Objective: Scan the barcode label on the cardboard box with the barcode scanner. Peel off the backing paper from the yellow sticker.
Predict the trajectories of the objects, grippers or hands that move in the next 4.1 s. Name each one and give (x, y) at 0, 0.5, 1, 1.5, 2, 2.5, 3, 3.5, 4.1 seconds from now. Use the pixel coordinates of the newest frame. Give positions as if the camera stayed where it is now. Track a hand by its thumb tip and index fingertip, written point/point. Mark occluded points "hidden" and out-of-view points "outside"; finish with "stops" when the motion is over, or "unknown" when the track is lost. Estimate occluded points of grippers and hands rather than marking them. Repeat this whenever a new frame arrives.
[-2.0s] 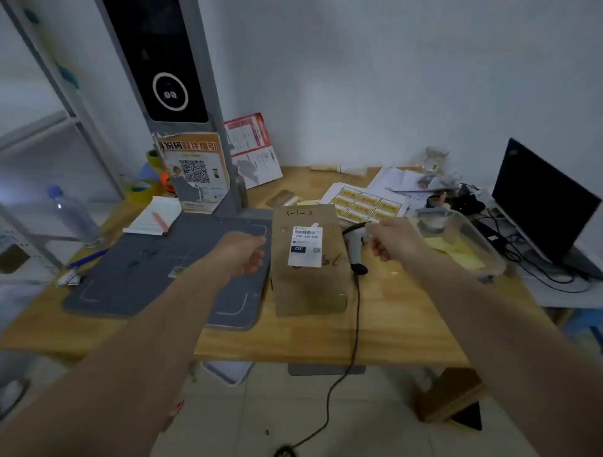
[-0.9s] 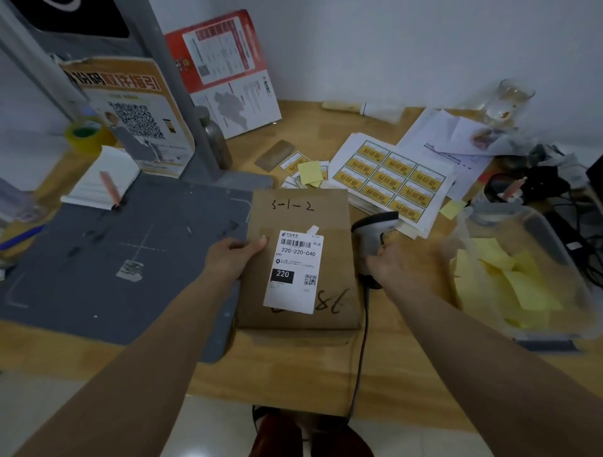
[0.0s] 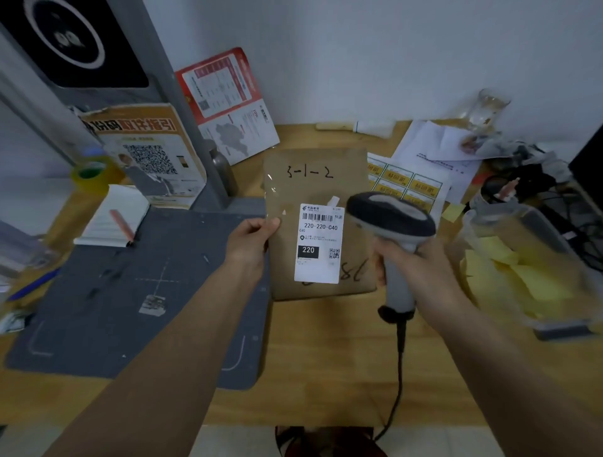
cardboard box with barcode label: (318, 224) (317, 226) (313, 229) (315, 231) (329, 281) (337, 281) stops
handheld barcode scanner: (396, 247) (399, 292) (411, 323) (432, 368) (464, 297) (445, 253) (407, 297) stops
left hand: (278, 223)/(272, 229) (276, 226)/(270, 233) (274, 229)/(267, 236) (277, 227)/(270, 234) (294, 258)/(288, 261) (266, 240)/(268, 252) (262, 231)/(265, 240) (261, 191)/(258, 194) (260, 199)/(265, 195)
right hand: (373, 239)/(374, 253) (374, 266)/(380, 294) (378, 277)/(384, 304) (378, 276)/(385, 302) (412, 257)/(411, 260) (396, 251)/(403, 256) (401, 257)/(407, 266) (359, 196)/(367, 194) (302, 194)/(315, 194)

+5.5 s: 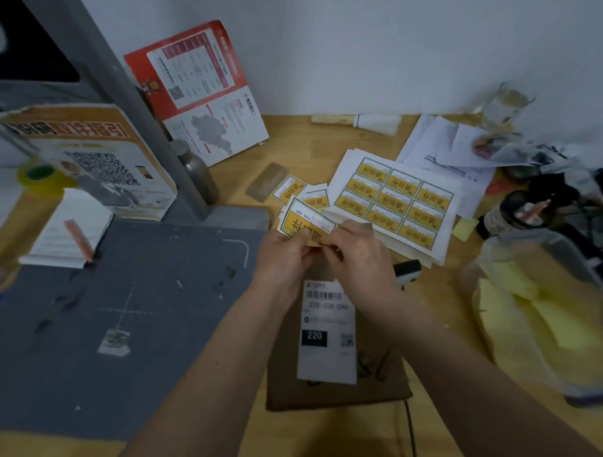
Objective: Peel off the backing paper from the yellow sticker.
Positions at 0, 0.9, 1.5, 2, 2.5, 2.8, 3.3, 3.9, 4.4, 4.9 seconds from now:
yellow sticker with backing paper: (306, 222) (342, 281) (339, 289) (350, 271) (355, 296) (360, 307) (344, 311) (324, 291) (338, 297) (339, 318)
left hand: (311, 233)/(321, 223) (335, 271)/(357, 258) (340, 263)/(351, 247) (324, 253)/(329, 256) (363, 280)/(364, 299) (365, 275)/(376, 311) (344, 287)/(363, 308) (336, 288)/(325, 238) (382, 321)/(365, 240) (375, 341)/(389, 282)
right hand: (327, 247)/(325, 250) (372, 258)/(374, 249) (363, 254)/(359, 265) (387, 244)/(375, 244) (368, 256)/(355, 256) (356, 267)/(351, 276) (345, 279)/(344, 295) (357, 283)/(356, 297) (367, 280)/(363, 289) (359, 294)/(349, 293)

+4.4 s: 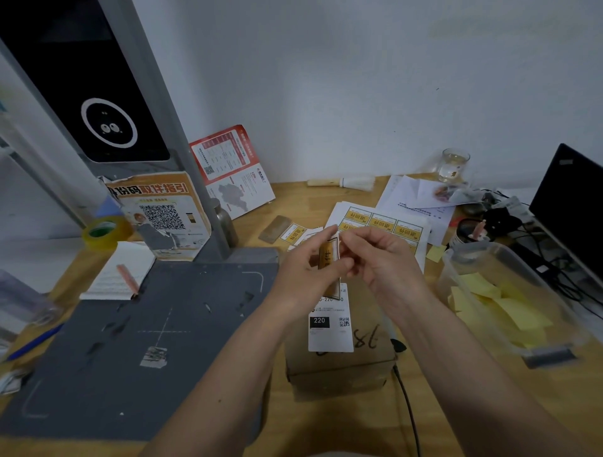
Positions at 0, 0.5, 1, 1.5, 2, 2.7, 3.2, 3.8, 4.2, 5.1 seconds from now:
yellow sticker with backing paper: (331, 265) (332, 276) (332, 277) (330, 272) (329, 246) (316, 254) (337, 266) (334, 259) (333, 260) (339, 266)
left hand: (353, 260)/(340, 221) (350, 269)/(355, 240) (351, 267)/(356, 244) (347, 262)/(356, 246) (343, 262)/(345, 235) (306, 239)/(309, 231) (326, 234)/(342, 241) (324, 230)/(342, 236) (324, 231)/(342, 235) (330, 231)/(345, 230)
right hand: (342, 237)/(339, 239) (337, 240)/(332, 240) (339, 240)/(335, 240) (334, 237)/(327, 237) (352, 225)/(350, 231) (342, 237)/(340, 248) (335, 235)/(333, 227) (338, 230)/(336, 228) (336, 232)/(334, 230) (334, 226)/(331, 222)

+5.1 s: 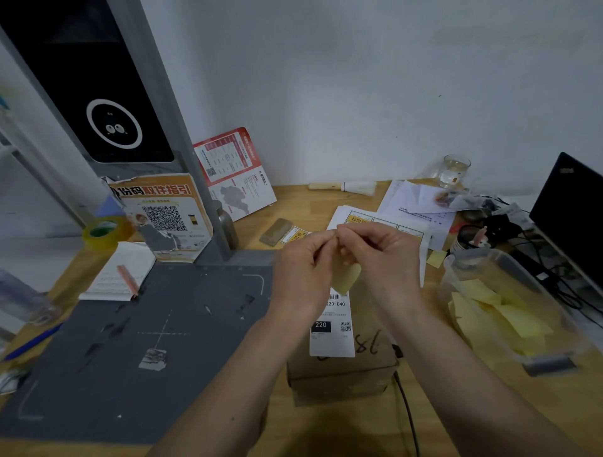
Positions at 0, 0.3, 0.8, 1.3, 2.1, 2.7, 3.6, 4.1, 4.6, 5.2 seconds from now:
yellow sticker with backing paper: (344, 271) (342, 268) (341, 266) (337, 265) (326, 237) (336, 264) (334, 258) (337, 260) (344, 253) (345, 258)
left hand: (335, 236)/(350, 236) (335, 234)/(348, 234) (334, 232)/(345, 222) (331, 236)/(340, 226) (330, 236)/(336, 224) (334, 234)/(342, 229) (343, 244)/(335, 230) (312, 230)/(316, 215) (347, 250)/(356, 228) (342, 246)/(347, 233)
right hand: (339, 231)/(337, 228) (339, 227)/(337, 226) (343, 229)/(336, 224) (336, 235)/(334, 231) (343, 224)/(339, 224) (344, 229)/(336, 224) (345, 238)/(342, 240) (357, 237)/(355, 243) (349, 235)/(344, 239) (348, 233)/(344, 230)

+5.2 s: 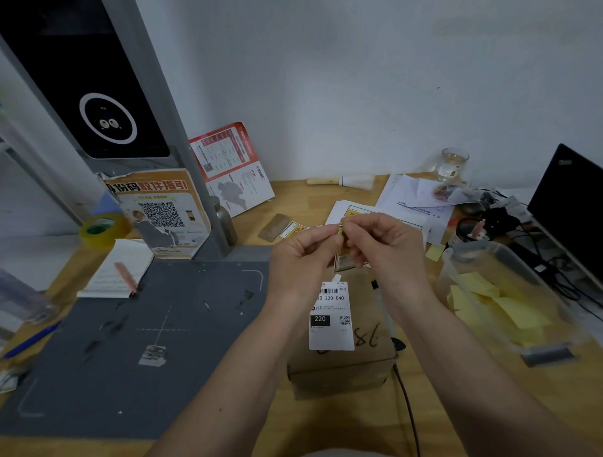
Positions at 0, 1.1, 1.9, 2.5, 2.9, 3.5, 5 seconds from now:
yellow sticker with backing paper: (343, 251) (339, 252) (334, 252) (337, 251) (339, 251) (337, 253) (339, 230)
left hand: (340, 239)/(345, 226) (329, 231)/(342, 231) (332, 228)/(342, 230) (338, 236)/(343, 227) (339, 235)/(345, 224) (339, 233)/(340, 219) (325, 236)/(321, 223)
right hand: (347, 226)/(342, 223) (338, 230)/(333, 225) (336, 234)/(328, 224) (339, 230)/(331, 226) (343, 228)/(335, 224) (342, 227)/(334, 216) (340, 238)/(350, 224)

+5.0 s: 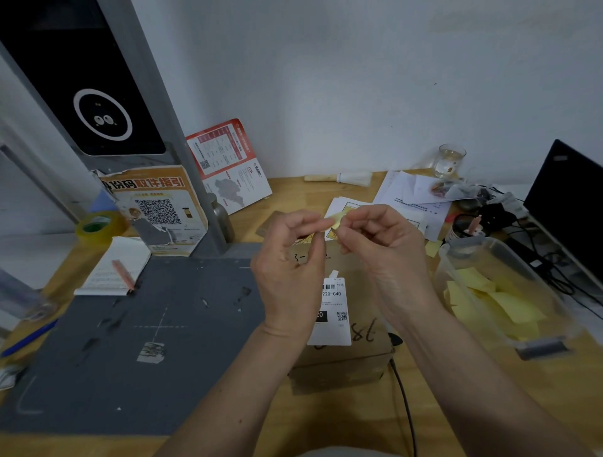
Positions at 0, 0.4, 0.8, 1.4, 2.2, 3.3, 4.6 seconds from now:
yellow sticker with backing paper: (334, 225) (339, 230) (337, 246) (336, 246) (340, 248) (350, 251) (336, 264)
left hand: (321, 231)/(317, 218) (334, 232)/(327, 211) (336, 228)/(330, 213) (330, 229)/(329, 215) (333, 239)/(334, 219) (337, 235)/(342, 231) (331, 227)/(333, 222)
right hand: (336, 233)/(346, 219) (339, 231)/(350, 218) (337, 235)/(344, 225) (334, 237)/(338, 226) (339, 232)/(348, 218) (343, 234)/(348, 227) (335, 230)/(336, 229)

